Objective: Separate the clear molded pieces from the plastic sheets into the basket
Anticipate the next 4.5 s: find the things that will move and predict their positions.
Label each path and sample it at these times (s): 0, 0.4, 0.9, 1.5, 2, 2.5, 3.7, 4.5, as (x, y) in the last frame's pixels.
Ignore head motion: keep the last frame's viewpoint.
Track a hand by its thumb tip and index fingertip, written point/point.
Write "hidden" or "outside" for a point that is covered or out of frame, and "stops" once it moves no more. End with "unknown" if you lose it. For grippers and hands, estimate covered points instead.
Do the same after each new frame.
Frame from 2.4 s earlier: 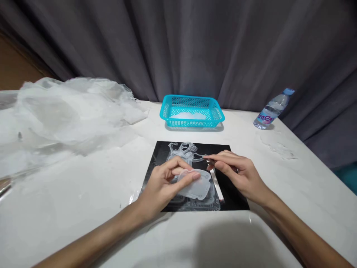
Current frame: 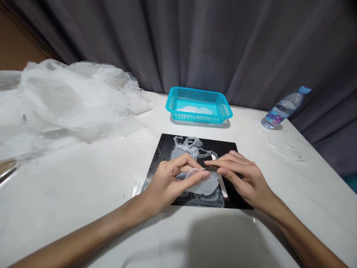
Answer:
pink thread snips: (213, 168) (212, 169) (212, 168) (224, 147) (234, 150) stops
left hand: (205, 175)/(197, 176) (206, 175)/(197, 177) (206, 175)/(198, 177) (206, 173)/(201, 172) (208, 175)/(206, 159) (206, 170)/(204, 154) (207, 172)/(205, 167) (209, 170)/(198, 164)
right hand: (219, 170)/(205, 163) (219, 171)/(205, 164) (218, 170)/(204, 164) (225, 149)/(221, 147) (220, 175)/(204, 150) (220, 155)/(218, 150) (214, 173)/(214, 175) (216, 167)/(217, 177)

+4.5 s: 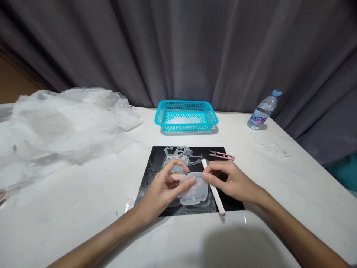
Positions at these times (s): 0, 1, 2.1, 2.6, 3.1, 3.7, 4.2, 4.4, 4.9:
white craft knife: (214, 188) (215, 190) (271, 150) (252, 144) (225, 185) (224, 187) (224, 189) (223, 190) (228, 191)
clear molded plastic sheet: (184, 162) (184, 162) (187, 173) (184, 168) stops
clear molded plastic piece: hidden hidden (197, 192) (197, 175) stops
clear molded plastic piece: hidden hidden (173, 167) (170, 163) (169, 161) stops
left hand: (196, 179)/(187, 174) (196, 182)/(195, 175) (199, 204)/(201, 181) (199, 187)/(198, 170) (193, 193)/(202, 178) (198, 188)/(200, 176) (194, 204)/(202, 192) (192, 210)/(203, 191) (192, 211)/(203, 190)
right hand: (203, 175)/(205, 185) (204, 176)/(207, 185) (275, 138)/(278, 146) (244, 143)/(248, 143) (205, 189)/(204, 189) (206, 190)/(203, 191) (206, 189)/(202, 190) (205, 190)/(201, 191) (209, 189)/(206, 192)

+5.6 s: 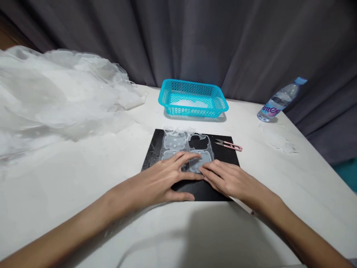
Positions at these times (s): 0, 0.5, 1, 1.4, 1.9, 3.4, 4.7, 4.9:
white craft knife: (239, 203) (251, 144) (265, 160) (235, 180) (229, 184) (222, 177) (219, 160) (218, 162)
clear molded plastic sheet: (187, 152) (191, 154) (192, 162) (192, 172) (192, 162) (199, 166) (201, 169) (201, 169)
clear molded plastic piece: (200, 161) (211, 141) (200, 154) (197, 159) (194, 168) (174, 110) hidden hidden
left hand: (195, 199)/(205, 178) (192, 195)/(203, 178) (201, 154)/(202, 147) (199, 158)/(200, 150) (206, 166)/(203, 165) (182, 102)/(176, 105) (198, 178)/(200, 145) (198, 178)/(200, 145)
right hand: (209, 179)/(200, 172) (227, 135)/(219, 136) (231, 146)/(221, 147) (213, 165)/(208, 165) (208, 165)/(204, 166) (210, 157)/(208, 158) (200, 162)/(197, 161) (199, 162)/(196, 161)

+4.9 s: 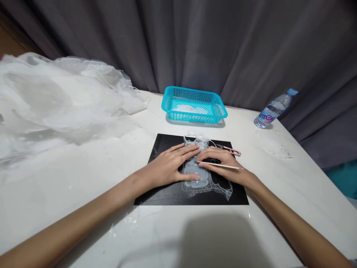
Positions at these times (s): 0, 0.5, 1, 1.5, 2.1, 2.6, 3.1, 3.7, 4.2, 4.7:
white craft knife: (219, 165) (223, 170) (220, 170) (220, 171) (219, 176) (224, 186) (238, 153) (230, 170) (232, 166) (235, 163)
clear molded plastic piece: (194, 157) (194, 157) (194, 157) (194, 157) (194, 157) (194, 157) (201, 146) (193, 166) stops
left hand: (200, 181)/(201, 149) (200, 181)/(203, 150) (200, 180)/(203, 149) (201, 180)/(202, 149) (200, 181)/(203, 150) (199, 180)/(202, 146) (198, 173)/(196, 135) (201, 162)/(203, 153) (199, 162)/(200, 150) (204, 169)/(203, 163)
right hand: (201, 165)/(198, 164) (206, 166)/(200, 165) (203, 167)/(199, 166) (204, 166)/(200, 166) (202, 166)/(198, 165) (202, 164)/(197, 166) (214, 145)/(214, 146) (217, 153)/(215, 140) (213, 166)/(208, 156) (209, 169)/(203, 168)

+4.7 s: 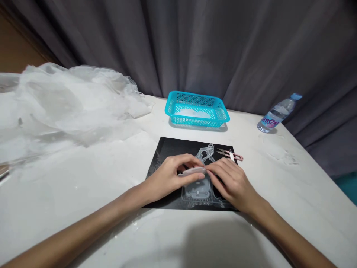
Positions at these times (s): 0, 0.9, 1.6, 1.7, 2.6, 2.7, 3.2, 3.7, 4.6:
pink thread snips: (230, 154) (230, 154) (230, 154) (230, 154) (230, 154) (230, 154) (230, 154) (230, 154) (238, 153)
clear molded plastic sheet: (204, 184) (204, 180) (204, 182) (204, 182) (209, 163) stops
clear molded plastic piece: (194, 171) (184, 160) (185, 172) (185, 172) (197, 175) (197, 173) (197, 179) (196, 178) (195, 184)
left hand: (205, 173)/(204, 167) (197, 164)/(190, 157) (199, 169)/(195, 171) (196, 166)/(192, 169) (203, 171)/(200, 171) (202, 168)/(198, 169) (204, 170)/(203, 174) (204, 167)/(202, 171) (205, 172)/(203, 175)
right hand: (211, 174)/(204, 172) (204, 169)/(197, 155) (200, 172)/(197, 174) (200, 174)/(199, 179) (206, 171)/(205, 166) (206, 173)/(205, 163) (210, 172)/(210, 174) (232, 150)/(231, 146) (240, 154)/(242, 158)

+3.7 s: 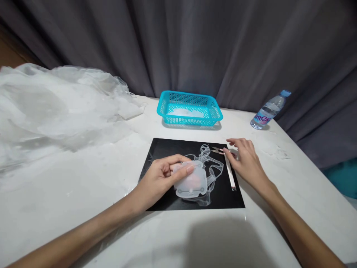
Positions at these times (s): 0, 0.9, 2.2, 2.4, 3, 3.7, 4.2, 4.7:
pink thread snips: (223, 151) (232, 152) (205, 173) (205, 173) (205, 173) (205, 173) stops
clear molded plastic piece: (190, 179) (188, 185) (189, 190) stops
left hand: (196, 168)/(195, 171) (198, 173)/(196, 176) (197, 179)/(195, 187) stops
right hand: (225, 149)/(225, 145) (234, 152)/(236, 156) (211, 174)/(199, 172) (211, 174)/(199, 172) (210, 176)/(198, 170) (212, 175)/(198, 169) (212, 175)/(198, 170) (214, 173)/(200, 167)

